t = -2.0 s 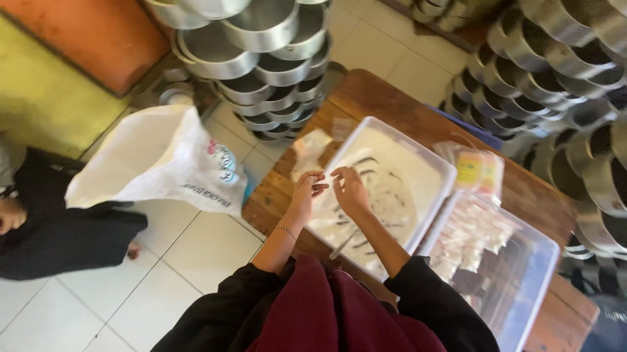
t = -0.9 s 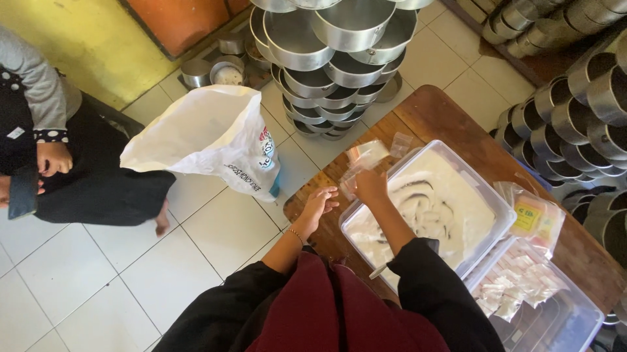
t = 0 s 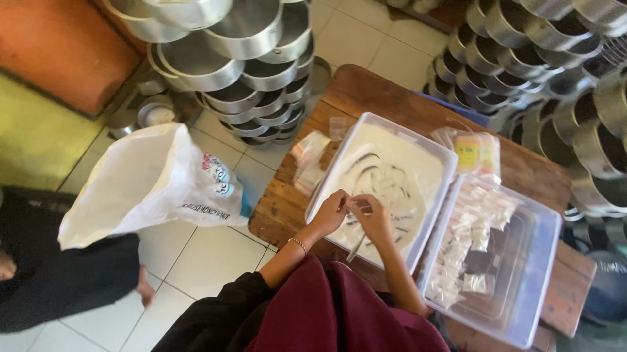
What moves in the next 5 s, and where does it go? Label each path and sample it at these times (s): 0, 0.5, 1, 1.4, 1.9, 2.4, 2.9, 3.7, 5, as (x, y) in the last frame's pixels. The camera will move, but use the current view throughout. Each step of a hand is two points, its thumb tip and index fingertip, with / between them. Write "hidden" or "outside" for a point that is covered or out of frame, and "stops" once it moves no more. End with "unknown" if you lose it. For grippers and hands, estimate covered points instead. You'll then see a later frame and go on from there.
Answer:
metal spoon: (358, 245) (358, 245) (358, 245) (358, 245) (358, 245) (361, 240) (410, 196) (362, 216) (375, 230)
small clear zip bag: (349, 202) (370, 216) (375, 216) (370, 219) (373, 220) (339, 202) (329, 205) (322, 209) (336, 204)
left hand: (349, 205)/(347, 203) (375, 221)/(364, 219) (374, 218)/(377, 208) (370, 219)/(372, 216) (369, 224)/(370, 217) (338, 202)/(342, 199) (327, 203)/(329, 199) (323, 207)/(322, 202) (339, 202)/(339, 199)
right hand: (349, 204)/(355, 198) (376, 218)/(377, 215) (380, 222)/(384, 223) (374, 225)/(377, 224) (373, 225)/(377, 225) (363, 241)/(357, 237) (404, 198)/(401, 196) (369, 213)/(363, 212) (403, 223)/(388, 230)

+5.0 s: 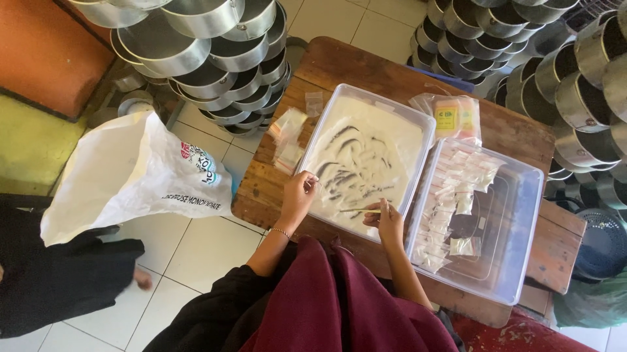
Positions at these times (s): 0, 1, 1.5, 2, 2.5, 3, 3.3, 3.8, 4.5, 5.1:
metal spoon: (357, 209) (341, 183) (326, 181) (369, 186) (342, 205) (356, 213) (362, 213) (352, 185) (325, 173) (354, 204)
right hand: (384, 200)/(370, 208) (362, 166)/(355, 177) (326, 180)/(333, 183) (392, 183)/(383, 188) (366, 196)/(352, 205) (388, 204)/(372, 212) (392, 204)/(376, 213) (388, 170)/(374, 183) (326, 171)/(333, 175) (358, 202)/(355, 203)

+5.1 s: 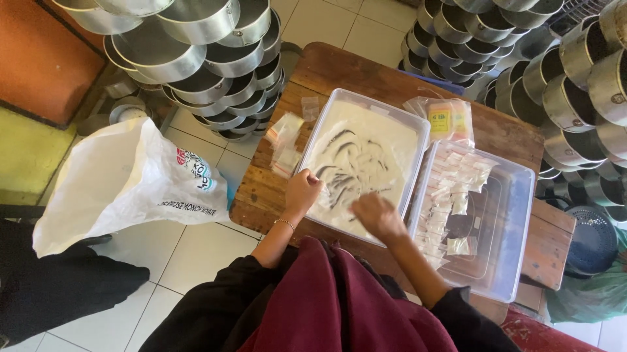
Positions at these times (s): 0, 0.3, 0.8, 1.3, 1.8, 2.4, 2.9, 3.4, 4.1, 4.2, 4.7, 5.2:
metal spoon: (353, 206) (351, 214) (343, 219) stops
small clear zip bag: (321, 190) (325, 191) (339, 197) (345, 198) (356, 201) (377, 210) (412, 218) (454, 223) (465, 197) hidden hidden hidden
left hand: (320, 182)/(315, 185) (326, 184)/(320, 187) (340, 192)/(338, 189) (344, 193)/(344, 194) (355, 192)/(353, 195) (379, 203)/(378, 205) (416, 210)/(415, 209) (432, 208)/(429, 208) (395, 191)/(396, 193) (383, 183)/(383, 184) (286, 174)/(290, 173) (257, 197)/(261, 195)
right hand: (356, 204)/(354, 205) (339, 227)/(344, 220) (348, 198)/(349, 193) (356, 195)/(356, 194) (369, 196)/(364, 198) (388, 205)/(384, 209) (423, 216)/(419, 215) (466, 216)/(465, 216) (457, 192)/(469, 188) (445, 181)/(454, 175) (317, 171)/(317, 165) (275, 171)/(274, 163)

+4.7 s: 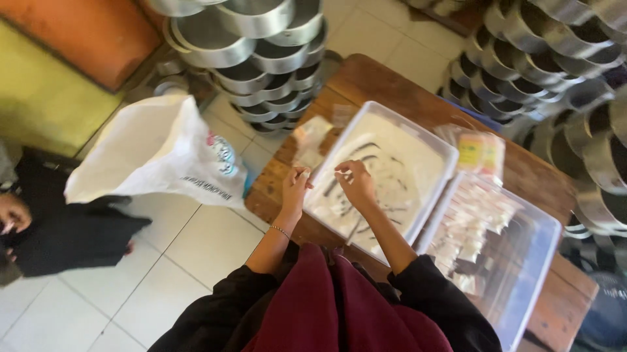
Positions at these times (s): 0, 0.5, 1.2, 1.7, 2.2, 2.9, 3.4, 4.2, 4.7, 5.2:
small clear zip bag: hidden hidden (302, 171) (300, 174) (327, 182) (359, 210) (362, 217) (358, 217) (355, 213) (338, 204)
left hand: (307, 172)/(310, 172) (273, 188)/(278, 187) (271, 195)/(276, 195) (285, 188)/(286, 184) (319, 186)/(320, 184) (359, 214)/(354, 211) (363, 217)/(358, 212) (356, 217)/(354, 213) (349, 219)/(358, 209) (339, 205)/(340, 201)
right hand: (337, 175)/(339, 169) (296, 167)/(297, 159) (308, 165)/(306, 165) (308, 167)/(304, 167) (334, 178)/(336, 172) (364, 213)/(366, 207) (368, 218)/(370, 219) (363, 218)/(367, 222) (355, 219)/(359, 222) (362, 236)/(351, 232)

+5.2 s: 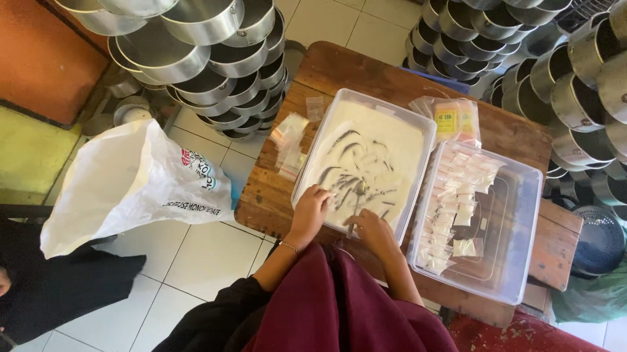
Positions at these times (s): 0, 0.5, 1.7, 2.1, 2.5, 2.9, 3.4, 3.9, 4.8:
metal spoon: (356, 209) (390, 189) (341, 207) (348, 213) (356, 214) (365, 192) (348, 186) (336, 186) (368, 168)
small clear zip bag: (330, 198) (321, 193) (306, 180) (311, 186) (314, 189) (321, 192) (322, 194) (329, 194) (319, 191)
left hand: (331, 200)/(332, 195) (320, 195)/(324, 188) (307, 173)/(305, 170) (312, 181)/(309, 180) (318, 185)/(315, 184) (324, 191)/(320, 189) (322, 191)/(321, 189) (330, 189)/(326, 188) (319, 185)/(315, 184)
right hand: (360, 224)/(348, 223) (398, 194)/(391, 194) (358, 201)/(344, 204) (372, 205)/(359, 210) (381, 207)/(367, 212) (396, 184)/(382, 189) (371, 172)/(360, 180) (342, 179)/(339, 187) (380, 173)/(373, 172)

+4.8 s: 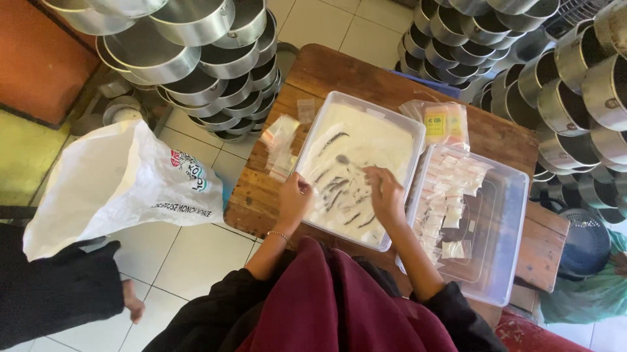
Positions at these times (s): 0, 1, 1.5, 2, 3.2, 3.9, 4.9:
metal spoon: (360, 168) (343, 214) (351, 212) (351, 217) (336, 186) (344, 189) (348, 230)
small clear zip bag: (311, 192) (303, 190) (304, 192) (304, 193) (310, 195) (315, 197) (336, 203)
left hand: (311, 185)/(306, 185) (302, 185)/(298, 185) (308, 187)/(301, 188) (304, 188)/(299, 188) (308, 191)/(305, 190) (315, 189)/(309, 189) (336, 198)/(335, 195)
right hand: (371, 173)/(364, 172) (370, 208)/(357, 213) (379, 207)/(366, 210) (378, 210)/(365, 215) (359, 174)/(351, 179) (350, 188)/(346, 188) (343, 200)/(345, 198)

